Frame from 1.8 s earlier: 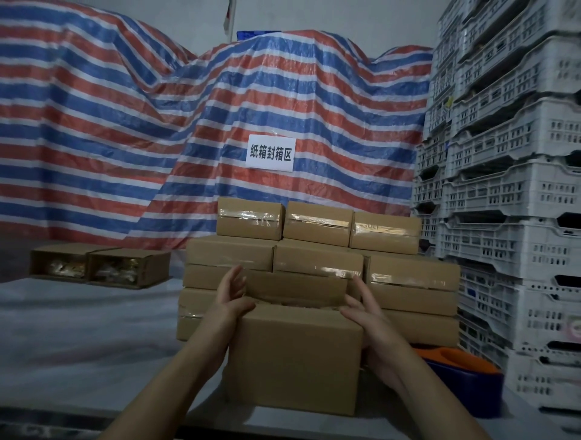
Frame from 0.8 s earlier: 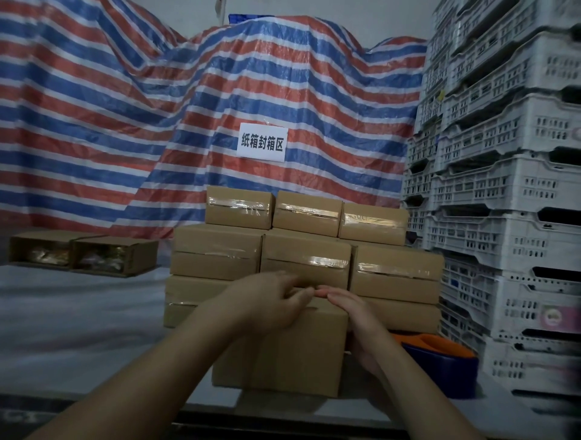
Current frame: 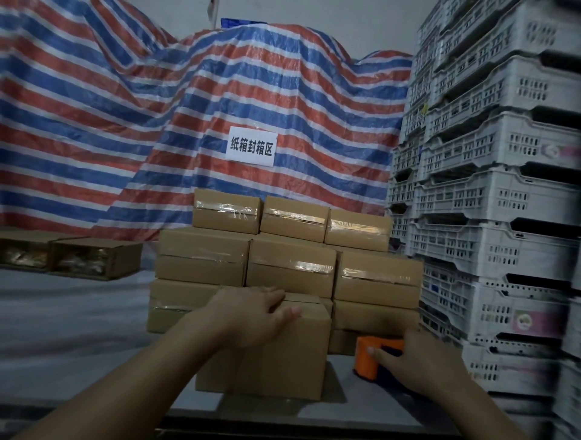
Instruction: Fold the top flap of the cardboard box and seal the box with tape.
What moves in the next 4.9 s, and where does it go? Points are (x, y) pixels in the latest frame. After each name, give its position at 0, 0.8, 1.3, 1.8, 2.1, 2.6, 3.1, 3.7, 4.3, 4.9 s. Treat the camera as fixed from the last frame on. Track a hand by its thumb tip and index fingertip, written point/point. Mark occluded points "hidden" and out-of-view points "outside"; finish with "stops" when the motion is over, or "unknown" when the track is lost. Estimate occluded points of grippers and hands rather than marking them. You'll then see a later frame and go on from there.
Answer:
blue and orange tape dispenser: (401, 365) (349, 253) (280, 262) (281, 261) (285, 262) (318, 272) (308, 278) (306, 278) (302, 278) (301, 279)
left hand: (299, 307)/(287, 286) (264, 248)/(271, 275) (241, 239)/(256, 257) (242, 261)/(251, 259) (237, 269)/(245, 265) (215, 273)/(219, 266) (199, 275)/(194, 258) (196, 284)/(196, 271) (215, 291)/(212, 291) (240, 281)/(226, 303)
right hand: (366, 344)/(398, 353) (351, 203)/(341, 234) (254, 212)/(269, 241) (259, 213)/(273, 245) (255, 219)/(274, 245) (281, 234)/(300, 259) (265, 248)/(291, 261) (262, 251)/(289, 264) (260, 253)/(286, 266) (258, 257)/(285, 269)

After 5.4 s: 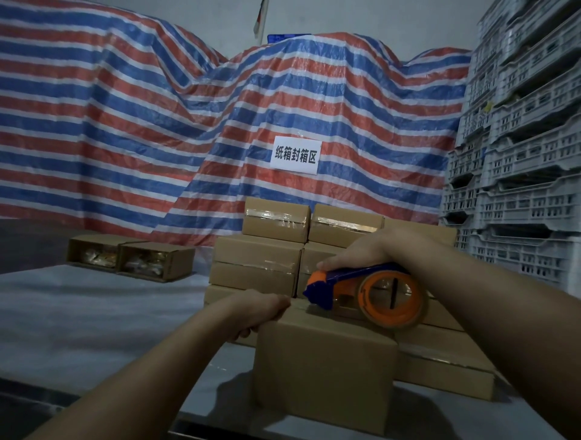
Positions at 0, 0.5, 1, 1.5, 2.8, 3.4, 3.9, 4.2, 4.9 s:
blue and orange tape dispenser: (369, 292) (421, 310) (419, 307) (473, 329) (478, 366) (463, 398) (493, 407) stops
left hand: (288, 295)/(271, 322) (291, 296)/(273, 320) (365, 329)/(340, 315) (363, 335)/(334, 318) (406, 357)/(380, 320) (408, 357)/(383, 319) (407, 360)/(380, 327) (398, 381)/(383, 303) (287, 322)/(278, 298)
right hand: (315, 263)/(344, 277) (358, 275)/(390, 287) (356, 284)/(390, 293) (397, 301)/(418, 301) (423, 350)/(460, 336) (435, 374)/(474, 398) (381, 252)/(358, 262) (389, 292)/(358, 288) (389, 313)/(375, 303)

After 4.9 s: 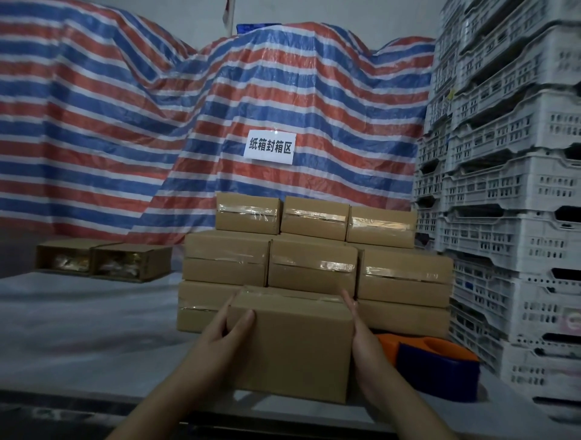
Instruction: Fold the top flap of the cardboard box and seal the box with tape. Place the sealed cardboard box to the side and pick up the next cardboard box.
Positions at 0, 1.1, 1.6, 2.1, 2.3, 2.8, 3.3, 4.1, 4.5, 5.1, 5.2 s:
brown cardboard box: (290, 344) (247, 180) (237, 211) stops
brown cardboard box with packets inside: (131, 261) (131, 261) (131, 261) (131, 261) (131, 261) (131, 261) (76, 251) (58, 260) (56, 245) (123, 269) (177, 281)
left hand: (252, 308)/(246, 288) (199, 152)/(206, 160) (201, 168)/(219, 193) (166, 196)/(175, 210) (144, 231)/(146, 249) (86, 264)/(82, 266) (97, 258)/(79, 251) (54, 261)/(42, 263) (61, 237)/(60, 242) (136, 214)/(139, 219) (173, 225)/(176, 228)
right hand: (349, 294)/(339, 286) (290, 154)/(290, 169) (268, 190)/(263, 202) (258, 165)/(262, 175) (188, 179)/(192, 188) (113, 250)/(127, 242) (125, 255)/(133, 249) (124, 267)/(118, 266) (133, 237)/(131, 241) (205, 232)/(204, 239) (239, 241)/(236, 247)

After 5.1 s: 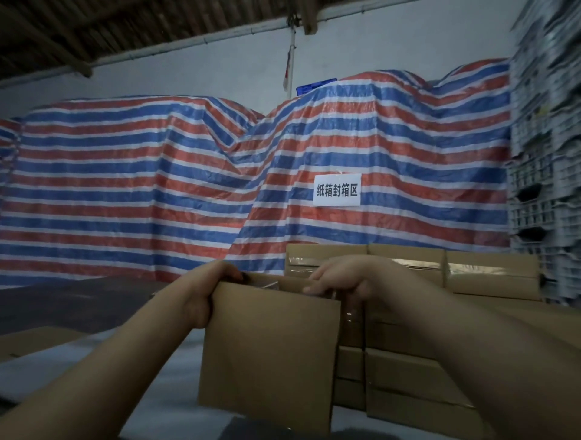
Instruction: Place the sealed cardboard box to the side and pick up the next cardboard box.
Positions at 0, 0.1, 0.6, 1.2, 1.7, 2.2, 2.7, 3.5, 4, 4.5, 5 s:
brown cardboard box with packets inside: (271, 352) (306, 359) (411, 401) (414, 406) (410, 406) (409, 400) (410, 411) (410, 420) (410, 423) (412, 425) (413, 430)
left hand: (246, 278)/(246, 281) (277, 287)/(278, 289) (366, 327)/(374, 334) (359, 340)/(379, 355) (359, 347)/(347, 331) (363, 354)/(376, 366) (371, 355)/(383, 366) (353, 347)/(367, 355) (351, 351)/(338, 314) (348, 348)/(365, 354) (453, 388)/(426, 351)
right hand: (305, 291)/(303, 298) (337, 300)/(333, 306) (419, 329)/(418, 334) (461, 332)/(430, 343) (462, 345)/(442, 335) (463, 356)/(431, 356) (452, 363)/(434, 365) (467, 348)/(434, 361) (455, 374)/(453, 336) (453, 373)/(440, 374) (456, 367)/(442, 371)

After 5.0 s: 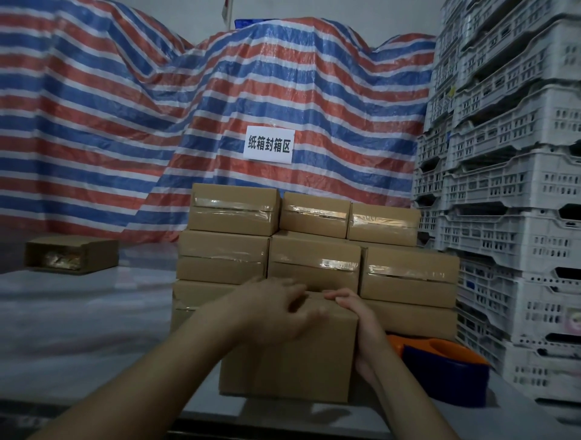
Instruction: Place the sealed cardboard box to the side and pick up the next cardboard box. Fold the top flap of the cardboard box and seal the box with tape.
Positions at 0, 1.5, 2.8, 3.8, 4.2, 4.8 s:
blue and orange tape dispenser: (441, 368) (410, 303) (318, 257) (316, 257) (323, 263) (305, 273)
left hand: (325, 309)/(313, 283) (294, 267)/(301, 289) (263, 223)/(276, 242) (262, 246)/(272, 249) (233, 258)/(241, 260) (209, 285)/(214, 295)
right hand: (336, 295)/(323, 298) (410, 260)/(414, 304) (299, 209)/(298, 240) (294, 210)/(298, 239) (292, 219)/(298, 247) (264, 239)/(279, 258)

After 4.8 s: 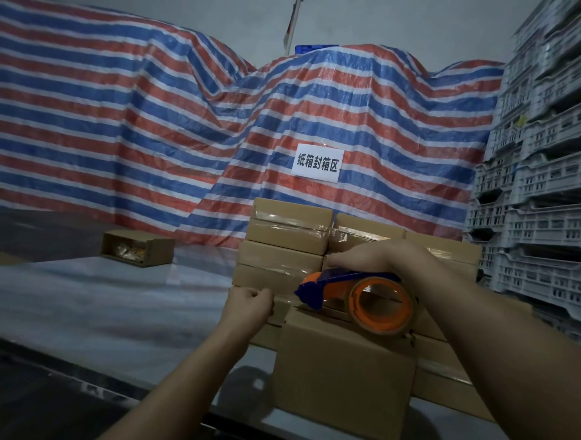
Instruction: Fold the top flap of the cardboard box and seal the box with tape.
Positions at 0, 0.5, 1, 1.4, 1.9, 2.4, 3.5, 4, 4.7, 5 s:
blue and orange tape dispenser: (361, 298) (359, 300) (359, 301) (358, 302) (410, 299) (410, 314) (451, 338) (503, 361) (446, 315) (510, 400)
left hand: (266, 296)/(271, 306) (280, 325)/(285, 333) (292, 288)/(301, 293) (325, 324)/(314, 296) (319, 324)/(304, 294) (357, 345)/(330, 313) (417, 369)/(376, 336) (418, 371)/(411, 321) (417, 371)/(404, 323) (415, 368)/(401, 322)
right hand: (322, 258)/(334, 279) (321, 260)/(336, 280) (321, 260)/(333, 279) (322, 262)/(330, 276) (357, 266)/(375, 284) (369, 286)/(371, 292) (402, 292)/(416, 316) (436, 318)/(476, 336) (419, 309)/(436, 299) (460, 368)/(507, 370)

